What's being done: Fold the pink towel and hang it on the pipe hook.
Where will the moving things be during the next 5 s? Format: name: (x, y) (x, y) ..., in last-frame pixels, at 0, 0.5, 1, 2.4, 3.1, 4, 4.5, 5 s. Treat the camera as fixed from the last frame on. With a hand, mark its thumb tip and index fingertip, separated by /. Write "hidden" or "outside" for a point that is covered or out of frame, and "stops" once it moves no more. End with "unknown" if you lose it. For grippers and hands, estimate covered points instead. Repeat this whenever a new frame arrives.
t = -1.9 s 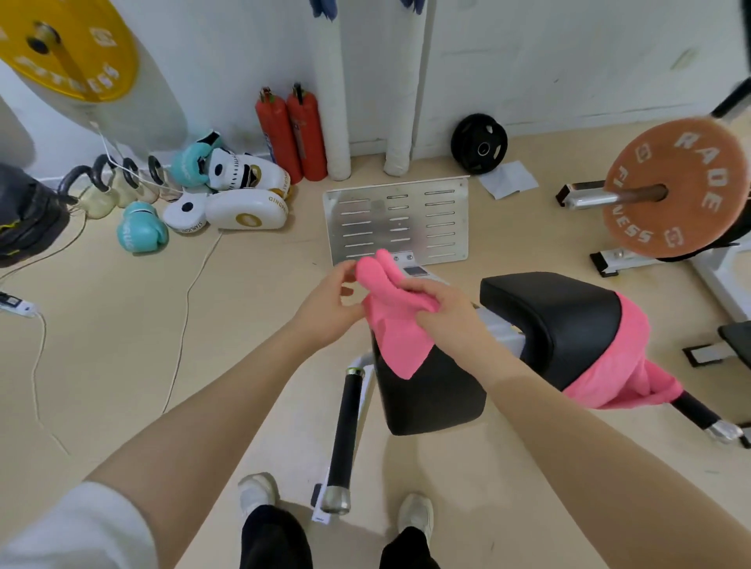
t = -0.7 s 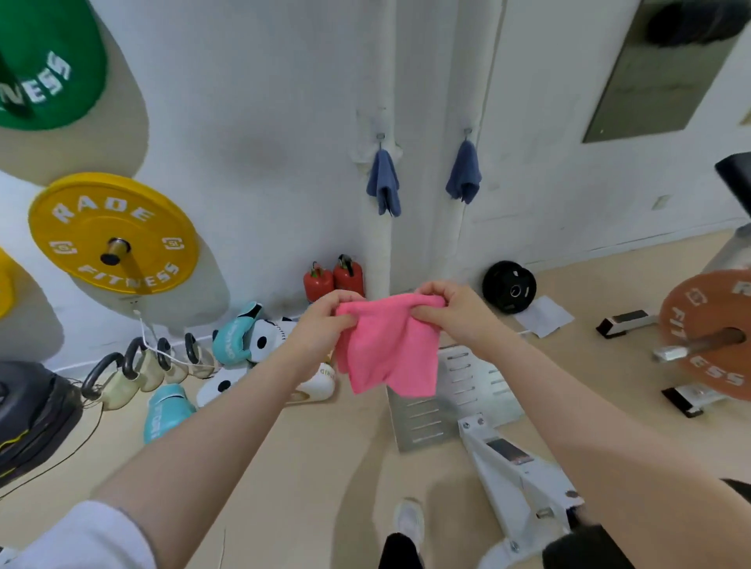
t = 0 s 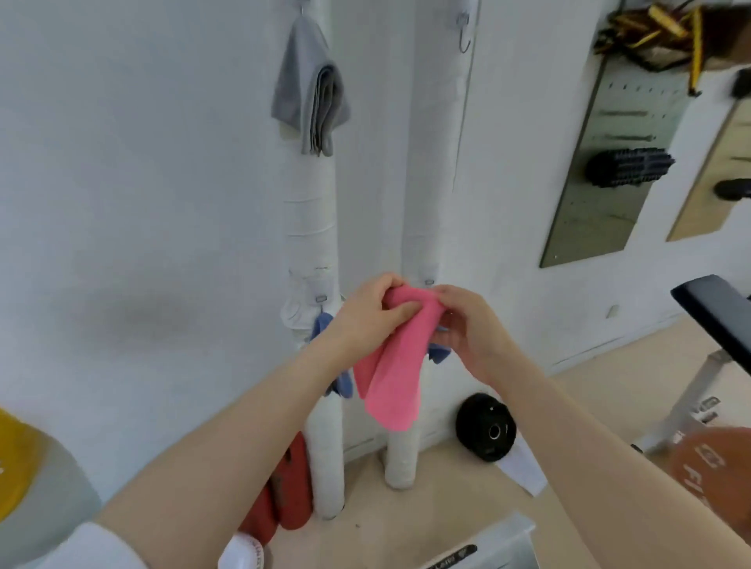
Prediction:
pink towel: (397, 359) (454, 164) (458, 89) hidden hidden hidden hidden hidden
left hand: (418, 302)/(415, 294) (449, 120)/(446, 116) (442, 48)/(454, 38) (408, 539)/(418, 529) outside unknown
right hand: (434, 302)/(414, 302) (473, 120)/(466, 118) (481, 34)/(476, 32) outside unknown

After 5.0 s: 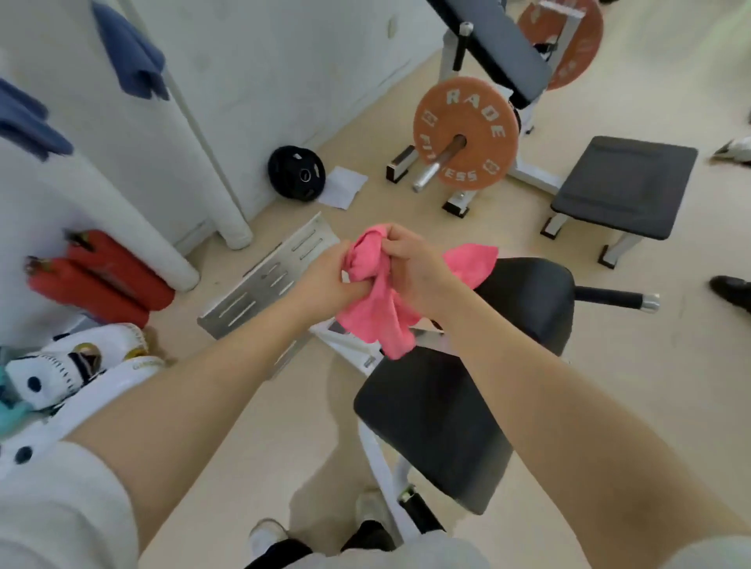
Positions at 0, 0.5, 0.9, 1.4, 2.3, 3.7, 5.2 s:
pink towel: (381, 296) outside outside outside outside outside outside
left hand: (383, 283)/(382, 263) (16, 361)/(27, 366) outside outside outside outside outside
right hand: (372, 250)/(367, 244) (51, 293)/(38, 295) outside outside outside outside outside

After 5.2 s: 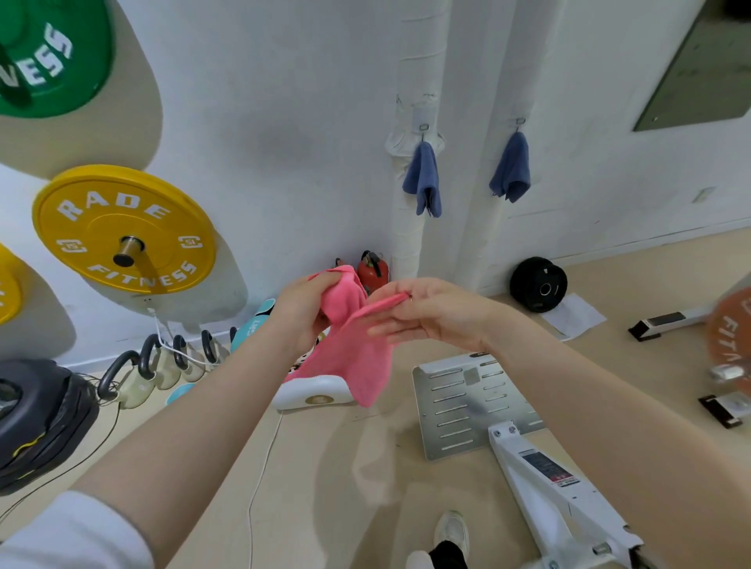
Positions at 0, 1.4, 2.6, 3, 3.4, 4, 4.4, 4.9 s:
pink towel: (352, 338) (356, 429) (426, 275) (448, 312) (445, 280) (414, 348) (391, 347) (386, 399)
left hand: (343, 279)/(353, 273) (351, 334)/(373, 335) (383, 224)/(401, 233) (408, 230)/(423, 237) (383, 233)/(391, 238) (323, 269)/(331, 278) (369, 295)/(387, 294) (359, 311)/(388, 310)
right hand: (385, 318)/(365, 310) (335, 321)/(352, 328) (450, 287)/(486, 288) (496, 268)/(498, 280) (526, 269)/(526, 268) (479, 272)/(475, 276) (412, 317)/(405, 302) (370, 317)/(374, 319)

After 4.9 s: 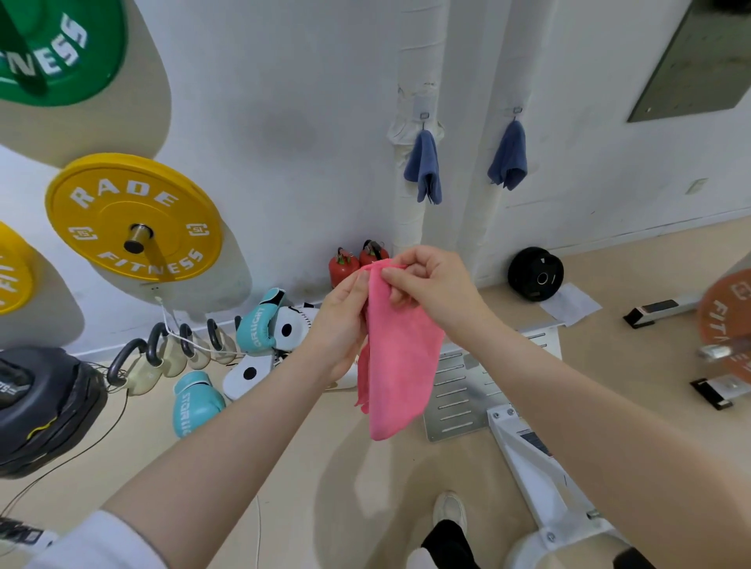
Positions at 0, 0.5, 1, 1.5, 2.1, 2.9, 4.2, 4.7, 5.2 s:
pink towel: (397, 350) (379, 344) (346, 314) (393, 326) (371, 331) (369, 279) (517, 53) outside outside
left hand: (371, 272)/(397, 271) (369, 278)/(386, 274) (330, 256)/(348, 246) (330, 256)/(349, 251) (287, 270)/(328, 272) (333, 236)/(327, 250) outside outside outside
right hand: (382, 275)/(385, 276) (357, 253)/(369, 263) (397, 287)/(425, 291) (413, 221)/(415, 200) (381, 294)/(371, 286) (409, 220)/(403, 226) outside outside outside

